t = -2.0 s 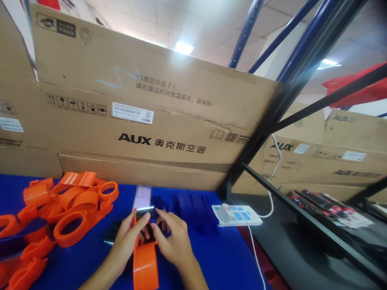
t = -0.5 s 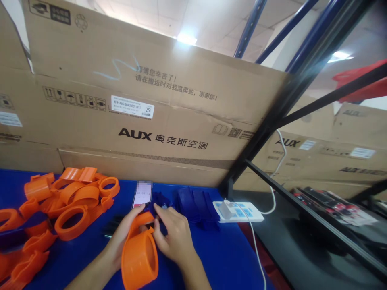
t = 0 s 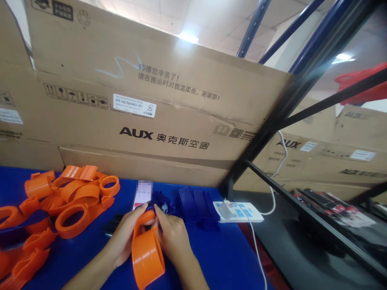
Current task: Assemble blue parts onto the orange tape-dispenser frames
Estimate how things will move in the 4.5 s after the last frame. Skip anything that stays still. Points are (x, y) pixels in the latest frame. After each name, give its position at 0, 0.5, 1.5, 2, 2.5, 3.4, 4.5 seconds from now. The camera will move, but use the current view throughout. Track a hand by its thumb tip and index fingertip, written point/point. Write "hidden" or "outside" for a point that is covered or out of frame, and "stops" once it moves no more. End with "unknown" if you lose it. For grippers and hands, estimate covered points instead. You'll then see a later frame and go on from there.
orange tape-dispenser frame: (146, 250) (145, 250) (139, 244) (141, 248) (143, 261) (107, 221) (129, 231)
small blue side clip: (152, 207) (153, 208) (180, 213) hidden hidden hidden hidden
black roller: hidden (142, 207) (139, 200) (141, 205) (152, 215) (156, 213) (151, 218)
thin metal cutter blade: hidden hidden hidden hidden (153, 210) hidden (127, 188)
left hand: (149, 204)/(150, 213) (149, 204)/(150, 212) (142, 200)/(144, 206) (147, 203)/(148, 206) (155, 212)/(154, 219) (108, 184)/(112, 183) (131, 189)/(132, 200)
right hand: (156, 220)/(153, 203) (157, 220)/(153, 204) (180, 213)/(176, 210) (167, 219)/(162, 214) (159, 215)/(162, 219) (161, 215)/(160, 209) (156, 215)/(151, 215)

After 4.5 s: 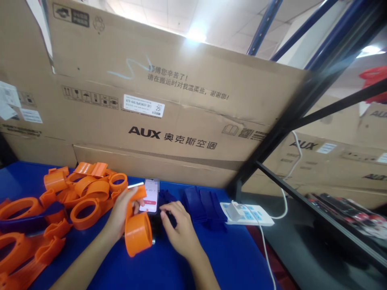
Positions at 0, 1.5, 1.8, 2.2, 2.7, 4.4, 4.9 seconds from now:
orange tape-dispenser frame: (137, 226) (120, 214) (129, 225) (142, 215) (142, 209) (77, 241) (77, 241)
orange tape-dispenser frame: (25, 207) (25, 207) (25, 207) (25, 207) (25, 207) (22, 217) (6, 189)
curved blue plastic cover: (29, 222) (29, 222) (29, 222) (29, 222) (29, 222) (5, 227) outside
left hand: (139, 186)/(140, 196) (121, 180)/(125, 187) (133, 183)/(138, 197) (128, 182)/(143, 187) (136, 206)/(139, 195) (36, 205)/(43, 200) (2, 175)/(18, 176)
right hand: (163, 213)/(159, 212) (154, 239)/(151, 239) (155, 227)/(154, 222) (150, 234)/(154, 206) (157, 224)/(160, 202) (171, 212)/(165, 210) (171, 212)/(166, 210)

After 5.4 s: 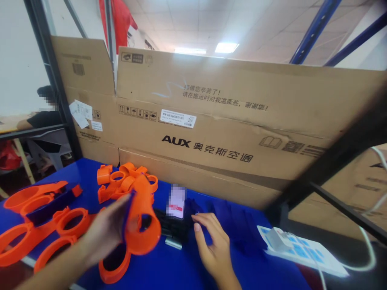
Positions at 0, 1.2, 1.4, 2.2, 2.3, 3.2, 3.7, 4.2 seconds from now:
orange tape-dispenser frame: (142, 219) (181, 221) (182, 221) (177, 243) (175, 244) (170, 247) (174, 250) (161, 243)
curved blue plastic cover: (128, 216) (180, 230) (187, 232) (186, 223) (185, 226) (179, 223) (178, 217) (236, 215)
black roller: hidden hidden hidden (183, 206) (184, 211) (169, 211) (164, 206) (160, 199)
thin metal cutter blade: hidden (184, 196) (179, 199) (184, 200) (185, 205) (171, 206) hidden hidden
left hand: (128, 197)/(135, 201) (177, 227)/(179, 224) (176, 231)/(183, 227) (170, 219)/(174, 207) (171, 221)/(176, 210) (169, 215)/(171, 209) (166, 212)/(167, 214) (159, 203)/(170, 217)
right hand: (197, 223)/(192, 217) (191, 234)/(193, 207) (185, 246)/(192, 207) (188, 223)/(179, 223) (184, 223)/(176, 226) (183, 223)/(174, 217) (182, 221)/(176, 221) (244, 218)/(246, 209)

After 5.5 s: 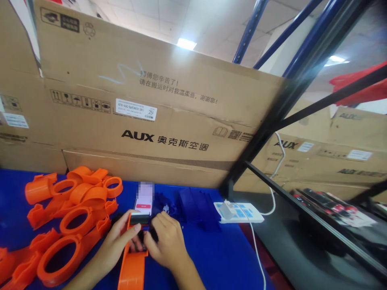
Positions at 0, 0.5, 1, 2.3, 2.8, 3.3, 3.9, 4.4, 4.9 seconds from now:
orange tape-dispenser frame: (133, 261) (133, 264) (128, 262) (136, 260) (135, 262) (137, 265) (119, 268) stops
small blue side clip: (149, 224) (149, 224) (143, 215) (143, 215) (143, 214) (148, 218) (175, 209) (173, 209) hidden
black roller: (140, 219) (139, 223) (134, 212) (136, 215) (135, 215) (138, 219) (134, 220) stops
left hand: (141, 223)/(142, 216) (139, 222)/(143, 220) (135, 213)/(140, 206) (137, 217)/(138, 220) (137, 217)/(136, 221) (140, 222)/(140, 227) (132, 218)/(137, 223) (133, 218)/(136, 219) (135, 216)/(138, 219)
right hand: (148, 229)/(151, 233) (150, 231)/(149, 233) (149, 225)/(146, 215) (150, 230)/(143, 211) (149, 229)/(142, 211) (149, 229)/(146, 211) (175, 207)/(169, 208) (173, 210)/(169, 206) (171, 223)/(161, 211)

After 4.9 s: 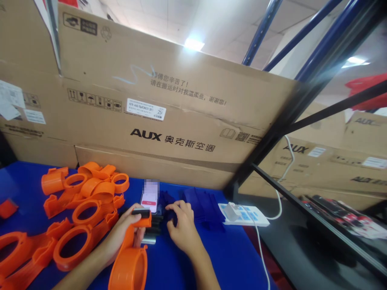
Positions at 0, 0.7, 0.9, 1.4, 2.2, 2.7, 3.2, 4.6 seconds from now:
orange tape-dispenser frame: (129, 259) (131, 258) (111, 245) (104, 247) (121, 248) (136, 262) (103, 248) (139, 227)
black roller: (141, 213) (146, 218) (169, 204) (152, 222) hidden hidden hidden hidden
thin metal cutter blade: hidden hidden (123, 193) (114, 193) (129, 198) (149, 217) (176, 203) hidden
left hand: (142, 211)/(145, 215) (146, 215)/(145, 218) (121, 197)/(129, 198) (110, 196)/(117, 200) (129, 200)/(130, 212) (151, 226)/(150, 227) (115, 197)/(121, 204) (125, 196)/(133, 188)
right hand: (176, 221)/(166, 209) (153, 223)/(149, 212) (171, 209)/(169, 202) (156, 227)/(152, 220) (158, 220)/(154, 220) (157, 219)/(157, 222) (180, 205)/(180, 211) (145, 252)/(149, 214)

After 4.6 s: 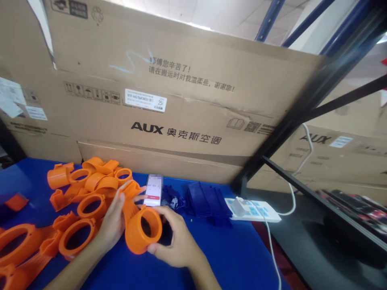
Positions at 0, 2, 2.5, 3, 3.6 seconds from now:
orange tape dispenser with blue cover: hidden outside outside outside (28, 185)
left hand: (126, 191)/(135, 183) (8, 205)/(12, 190) (17, 198)/(21, 184) (26, 181)/(29, 172) (38, 179)/(44, 164)
right hand: (147, 248)/(151, 209) (176, 205)/(173, 204) (174, 205)/(170, 203) stops

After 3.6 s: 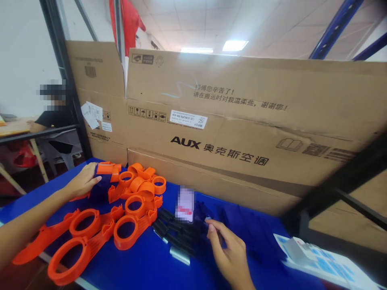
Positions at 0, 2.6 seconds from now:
orange tape dispenser with blue cover: (96, 179) (219, 230)
left hand: (102, 176)/(106, 165) (145, 230)/(150, 213)
right hand: (211, 227)/(206, 222) (226, 226)/(221, 212)

